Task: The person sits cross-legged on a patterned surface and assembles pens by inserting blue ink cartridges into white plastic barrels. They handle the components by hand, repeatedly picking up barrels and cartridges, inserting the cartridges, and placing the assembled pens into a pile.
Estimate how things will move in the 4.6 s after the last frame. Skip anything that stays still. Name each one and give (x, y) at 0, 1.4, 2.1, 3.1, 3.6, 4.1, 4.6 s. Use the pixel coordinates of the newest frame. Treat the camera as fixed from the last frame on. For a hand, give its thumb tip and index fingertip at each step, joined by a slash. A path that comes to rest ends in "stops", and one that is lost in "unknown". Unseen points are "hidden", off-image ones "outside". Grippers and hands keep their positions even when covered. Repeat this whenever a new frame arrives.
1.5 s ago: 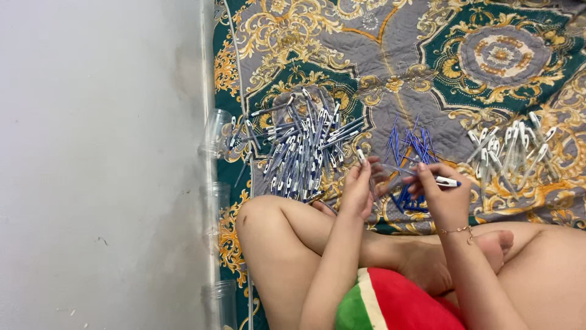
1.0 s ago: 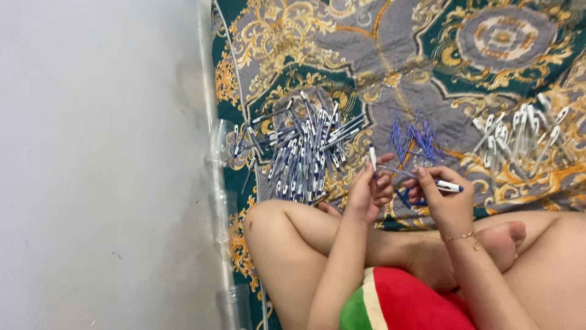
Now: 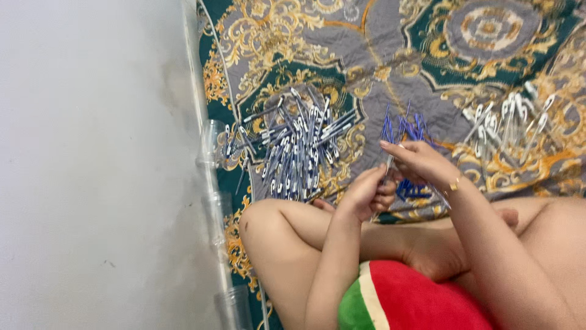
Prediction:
blue pen with white clip (tool pen): (399, 158) (420, 176) (397, 187) (439, 172) (406, 196) (409, 196) (431, 185)
clear pen barrel with white clip: (385, 179) (367, 194) (362, 190) (379, 196) (377, 205) stops
thin blue ink cartridge: hidden hidden hidden hidden hidden (390, 190) (403, 180)
left hand: (384, 161)/(396, 174) (369, 178)/(374, 182) (361, 176)/(367, 180) (381, 186)/(386, 188) (383, 192)/(390, 197) (381, 194)/(387, 197) (379, 188)/(392, 201)
right hand: (381, 144)/(396, 165) (418, 153)/(421, 169) (383, 184)/(382, 179) (434, 151)/(418, 160) (388, 173)/(382, 189) (392, 177)/(391, 186) (422, 162)/(414, 169)

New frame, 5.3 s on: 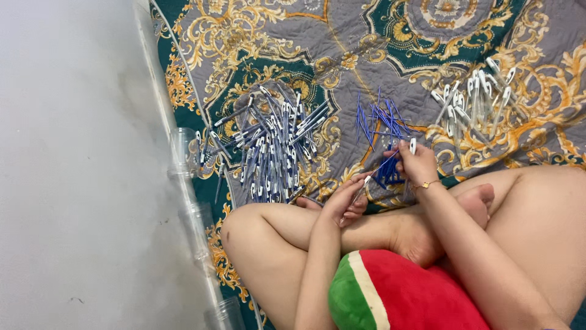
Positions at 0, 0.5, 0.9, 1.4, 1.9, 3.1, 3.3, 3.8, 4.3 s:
blue pen with white clip (tool pen): (410, 165) (401, 128) (392, 114) (389, 109) (380, 171) (392, 172) (460, 123) (451, 133) (405, 156)
clear pen barrel with white clip: (357, 196) (352, 190) (350, 194) (351, 192) (351, 188) (353, 167) (432, 103) (448, 91) (448, 91)
thin blue ink cartridge: (385, 160) (385, 127) hidden hidden hidden hidden hidden hidden hidden
left hand: (365, 178)/(370, 171) (357, 172)/(363, 166) (354, 174)/(359, 168) (354, 174)/(359, 168) (355, 172)/(359, 166) (345, 174)/(332, 166) (352, 180)/(341, 168) (277, 183)/(263, 174) (286, 156)/(284, 150)
right hand: (399, 138)/(394, 148) (380, 122)/(395, 126) (348, 126)/(382, 112) (369, 112)/(393, 109) (356, 173)/(357, 164) (383, 178)/(378, 175) (439, 122)/(458, 130) (428, 131)/(432, 123) (431, 131)/(386, 153)

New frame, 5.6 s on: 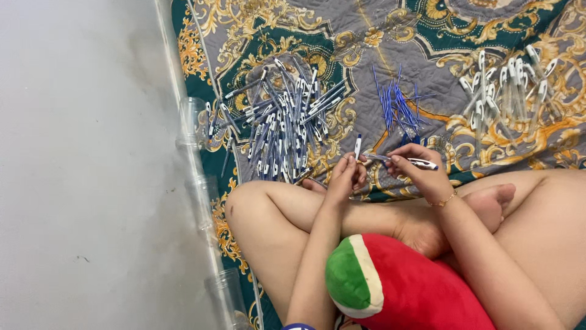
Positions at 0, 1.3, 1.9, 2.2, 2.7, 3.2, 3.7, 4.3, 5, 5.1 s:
blue pen with white clip (tool pen): (403, 160) (419, 155) (404, 156) (398, 160) (434, 151) (438, 144) (408, 154) (455, 129) (395, 147) (393, 156)
clear pen barrel with white clip: (355, 158) (371, 169) (359, 161) (359, 159) (364, 164) (377, 172) (371, 168) (378, 170) (371, 179) (369, 181)
left hand: (352, 154)/(365, 155) (370, 165)/(378, 173) (356, 157)/(369, 158) (357, 156)/(364, 153) (362, 159)/(371, 157) (377, 167)/(384, 163) (370, 163)/(379, 160) (376, 166)/(387, 165) (374, 169)/(378, 165) (374, 171)/(378, 168)
right hand: (392, 157)/(390, 154) (405, 126)/(407, 148) (392, 156)/(387, 152) (385, 162)/(382, 157) (422, 131)/(414, 151) (436, 123)/(426, 131) (399, 140)/(399, 154) (434, 112)/(424, 122) (374, 139)/(378, 159) (372, 155)/(380, 170)

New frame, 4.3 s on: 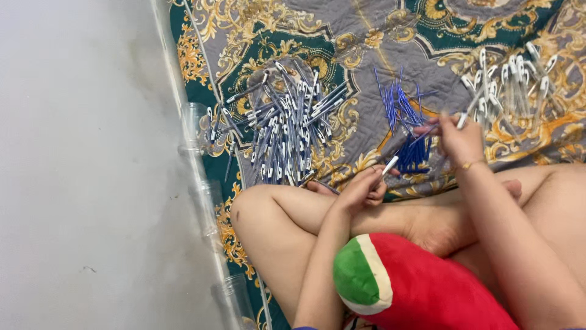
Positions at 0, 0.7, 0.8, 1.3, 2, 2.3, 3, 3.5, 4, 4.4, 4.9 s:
blue pen with white clip (tool pen): (459, 130) (399, 149) (397, 159) (407, 154) (400, 170) (467, 105) (459, 127) (400, 164) (423, 147) (414, 164) (408, 170)
clear pen barrel with white clip: (383, 173) (375, 182) (373, 184) (375, 177) (382, 166) (463, 97) hidden hidden hidden hidden hidden
clear pen barrel with white clip: hidden hidden hidden hidden hidden hidden hidden (364, 175) (372, 160) (376, 156) (367, 160)
left hand: (381, 169)/(392, 168) (378, 173)/(382, 168) (379, 174)/(382, 171) (379, 172)/(386, 165) (383, 180)/(359, 149) (392, 191)/(380, 168) (288, 155)/(285, 158) (337, 165)/(341, 154) (354, 171)/(351, 170) (373, 174)/(374, 158) (367, 167)/(375, 165)
right hand: (437, 114)/(428, 124) (378, 142)/(382, 162) (376, 159)/(384, 173) (385, 150)/(392, 165) (378, 169)/(383, 170) (441, 101)/(448, 108) (441, 125)/(440, 128) (415, 137)/(382, 163) (432, 142)/(420, 135) (412, 155)/(405, 158) (397, 172)/(396, 162)

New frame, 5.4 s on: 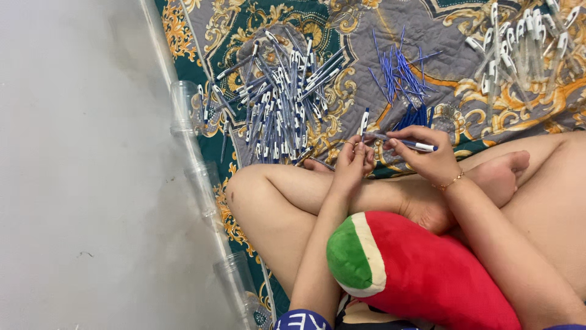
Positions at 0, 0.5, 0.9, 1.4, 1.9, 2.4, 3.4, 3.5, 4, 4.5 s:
blue pen with white clip (tool pen): (401, 142) (391, 152) (397, 149) (417, 115) (434, 111) (412, 127) (411, 133) (414, 130) (417, 121) (411, 138)
clear pen barrel with white clip: (362, 133) (364, 133) (371, 139) (377, 136) (374, 138) (362, 134) (376, 140) (378, 142) (373, 140) (373, 149)
left hand: (361, 141)/(367, 135) (362, 142)/(363, 134) (371, 150)/(372, 144) (372, 147)/(377, 141) (369, 147)/(375, 142) (360, 139)/(371, 144) (374, 144)/(380, 152) (376, 146)/(382, 155) (371, 144)/(379, 151) (371, 145)/(381, 143)
right hand: (391, 142)/(390, 136) (382, 150)/(379, 146) (382, 144)/(382, 144) (402, 109)/(397, 120) (434, 99)/(407, 111) (400, 123)/(396, 121) (395, 110)/(388, 119) (385, 111)/(382, 121) (402, 115)/(421, 125) (389, 117)/(387, 130)

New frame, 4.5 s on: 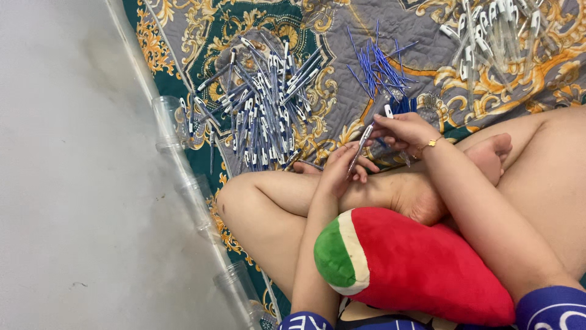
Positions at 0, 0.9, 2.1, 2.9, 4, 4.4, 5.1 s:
blue pen with white clip (tool pen): (396, 134) (400, 86) (419, 104) (391, 101) (402, 121) (387, 127) (384, 135)
clear pen barrel with white clip: (360, 148) (360, 140) (355, 137) (379, 111) (493, 49) stops
clear pen barrel with white clip: hidden hidden hidden hidden (268, 115) (337, 134) (337, 131)
left hand: (358, 145)/(367, 142) (358, 141)/(370, 135) (350, 144)/(354, 136) (379, 181)/(379, 139) (279, 127)/(274, 126) (336, 137)/(347, 129) (338, 135)/(347, 123)
right hand: (372, 115)/(372, 129) (381, 78)/(382, 83) (400, 96)/(403, 102) (377, 102)/(382, 113) (401, 99)/(383, 117) (382, 126)/(376, 120) (376, 136)/(369, 131)

